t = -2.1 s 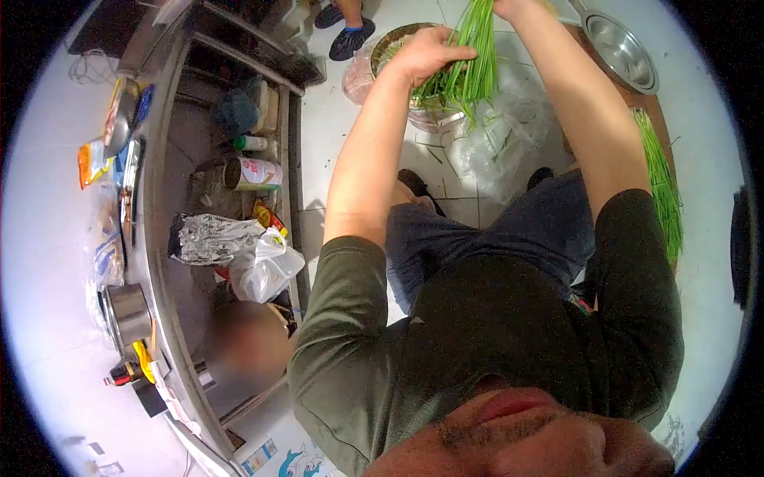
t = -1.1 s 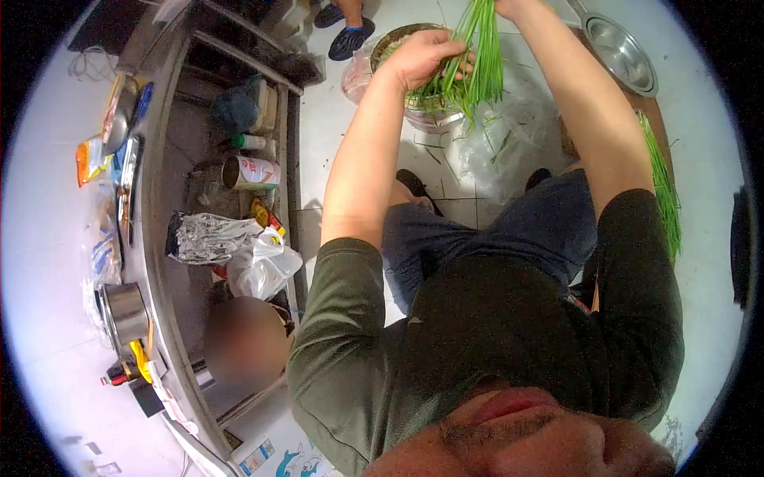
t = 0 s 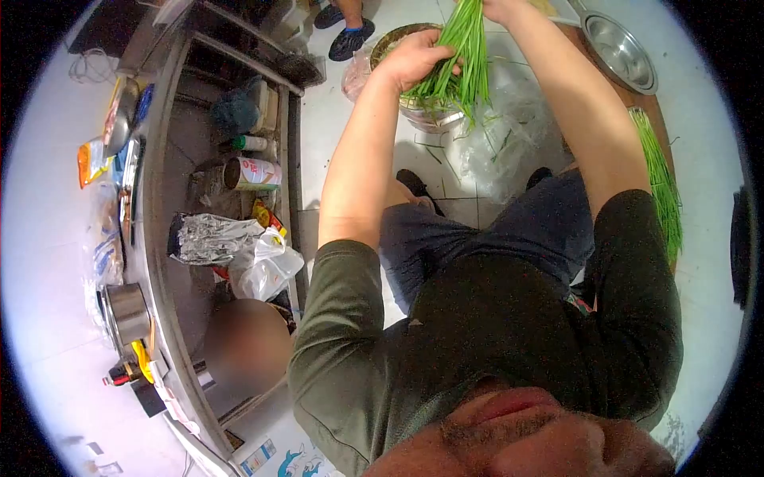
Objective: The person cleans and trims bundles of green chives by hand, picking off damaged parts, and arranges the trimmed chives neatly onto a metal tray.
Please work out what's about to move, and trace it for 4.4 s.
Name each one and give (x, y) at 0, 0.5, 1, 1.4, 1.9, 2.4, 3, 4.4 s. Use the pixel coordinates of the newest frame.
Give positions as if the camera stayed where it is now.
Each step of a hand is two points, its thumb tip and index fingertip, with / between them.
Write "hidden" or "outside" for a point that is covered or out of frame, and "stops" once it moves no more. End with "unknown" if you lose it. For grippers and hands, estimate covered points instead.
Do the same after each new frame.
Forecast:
bundle of green chives: (464, 50) (463, 50) (462, 47) (456, 47) (454, 48) (454, 48) (462, 40) (463, 28)
left hand: (456, 50)/(461, 49) (454, 53)/(458, 50) (450, 54)/(458, 49) (451, 54)/(459, 53) (450, 56)/(453, 59) (457, 56)/(459, 57) (456, 52)/(445, 52) (450, 49)/(449, 54)

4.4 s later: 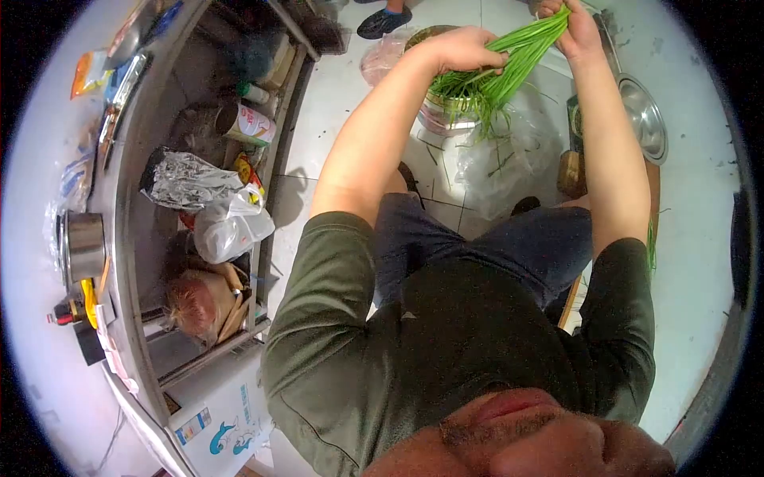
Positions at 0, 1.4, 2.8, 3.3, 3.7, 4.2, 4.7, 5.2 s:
bundle of green chives: (525, 50) (590, 99) (581, 83) (579, 83) (576, 83) (570, 81) (559, 75) (525, 70)
left hand: (508, 63)/(502, 67) (550, 109)/(543, 99) (543, 77)/(535, 63) (540, 72)/(535, 62) (532, 67)/(535, 69) (515, 61)/(523, 62) (500, 62)/(501, 56) (540, 57)/(527, 34)
right hand: outside (661, 83)/(661, 85) (638, 78)/(635, 85) (637, 76)/(634, 90) (636, 77)/(632, 88) (631, 73)/(628, 82) (622, 70)/(615, 72) (574, 30)/(570, 35)

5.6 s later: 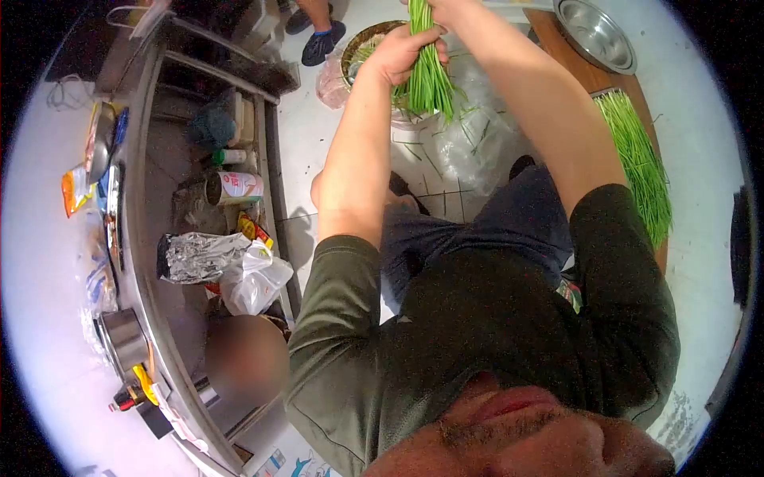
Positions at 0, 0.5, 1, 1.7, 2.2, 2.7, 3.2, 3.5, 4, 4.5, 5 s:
bundle of green chives: (425, 57) (423, 62) (446, 61) (669, 214) (600, 230) (680, 220) (648, 154) (648, 151) hidden hidden hidden
left hand: (439, 33)/(445, 33) (421, 35)/(442, 40) (460, 84)/(468, 83) (477, 112)/(476, 118) (600, 134)/(596, 135) (605, 131)/(589, 126) (606, 128)/(587, 125) (607, 133)/(587, 131) (603, 139)/(587, 131) stops
right hand: outside outside (426, 6)/(426, 9) (669, 179)/(675, 181) (593, 199)/(600, 200) (679, 183)/(684, 179) (632, 123)/(637, 116) (628, 110)/(637, 113) (633, 126)/(634, 126) (644, 139)/(640, 131) (640, 137)/(636, 126)

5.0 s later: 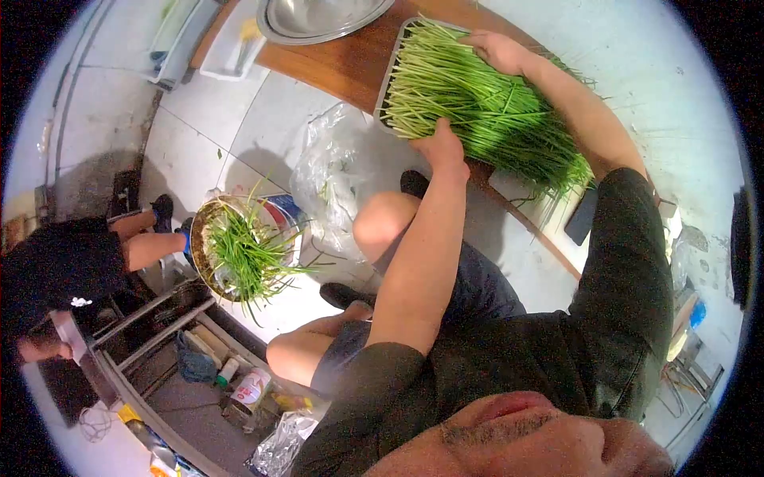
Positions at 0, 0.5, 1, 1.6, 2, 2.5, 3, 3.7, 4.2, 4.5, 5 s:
left hand: (445, 118)/(417, 126) (444, 117)/(421, 129) (443, 118)/(419, 127) (443, 117)/(420, 122) (442, 116)/(419, 124) (442, 115)/(423, 113) (446, 120)/(398, 116) (484, 124)/(479, 93) (486, 126)/(478, 95) (484, 126)/(477, 96) (483, 126)/(486, 110)
right hand: (477, 51)/(462, 41) (463, 43)/(455, 36) (456, 37)/(450, 29) (455, 36)/(454, 33) (460, 27)/(461, 23) (512, 19)/(506, 14) (589, 88)/(587, 77) (509, 66)/(499, 52) (496, 67)/(485, 57) (487, 72)/(487, 63) (494, 79)/(488, 67)

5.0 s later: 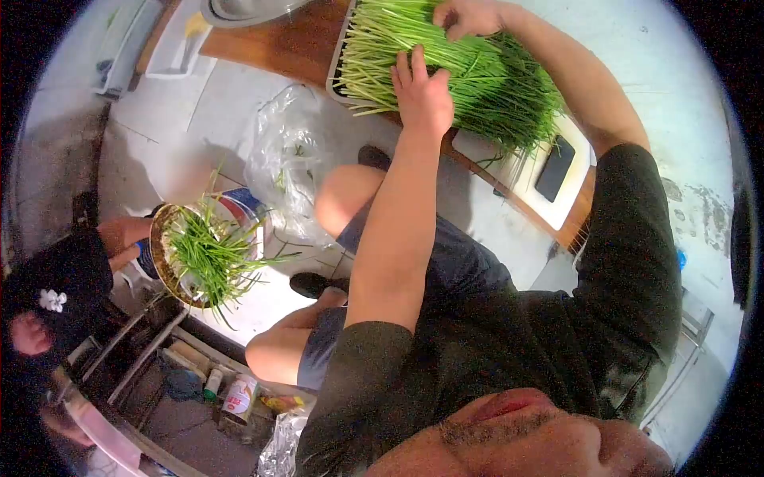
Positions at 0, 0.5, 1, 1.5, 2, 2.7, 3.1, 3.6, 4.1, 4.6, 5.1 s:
left hand: (442, 86)/(445, 70) (443, 87)/(440, 75) (444, 85)/(441, 74) (442, 82)/(436, 58) (446, 85)/(437, 68) (449, 97)/(430, 76) stops
right hand: (451, 39)/(444, 28) (451, 39)/(442, 28) (456, 33)/(445, 28) (449, 41)/(439, 29) (436, 41)/(433, 28) (434, 21)/(422, 14) (435, 6)/(425, 3) (420, 9)/(420, 5) outside/(427, 6) (442, 19)/(440, 12) (425, 45)/(423, 20)

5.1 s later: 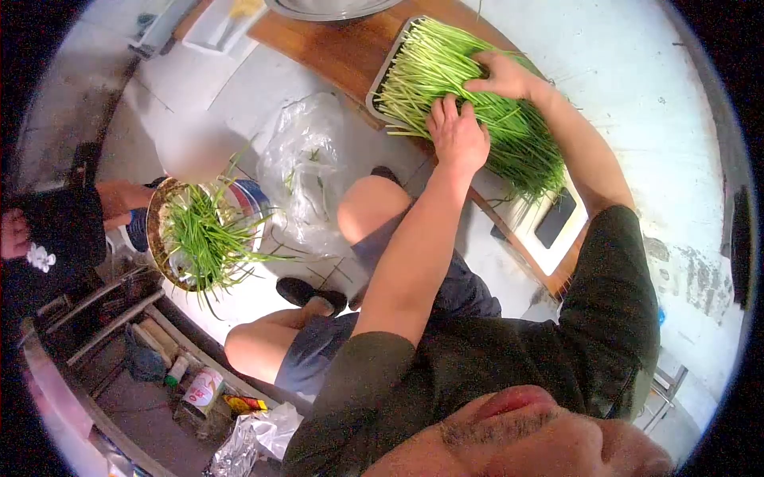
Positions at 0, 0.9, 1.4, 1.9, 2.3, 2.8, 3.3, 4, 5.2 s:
bundle of green chives: hidden hidden (505, 73) (500, 74) (509, 72) (517, 74) (578, 78) (709, 126) (186, 372)
left hand: (483, 127)/(466, 107) (482, 129)/(466, 109) (481, 126)/(466, 105) (481, 126)/(465, 104) (481, 124)/(466, 105) (488, 104)/(475, 76) (490, 104)/(473, 69) (491, 86)/(471, 61) unknown
right hand: (468, 83)/(469, 59) (460, 70)/(455, 52) (469, 54)/(461, 43) (455, 63)/(453, 47) (472, 46)/(462, 34) (483, 46)/(471, 36) (582, 26)/(579, 22) unknown

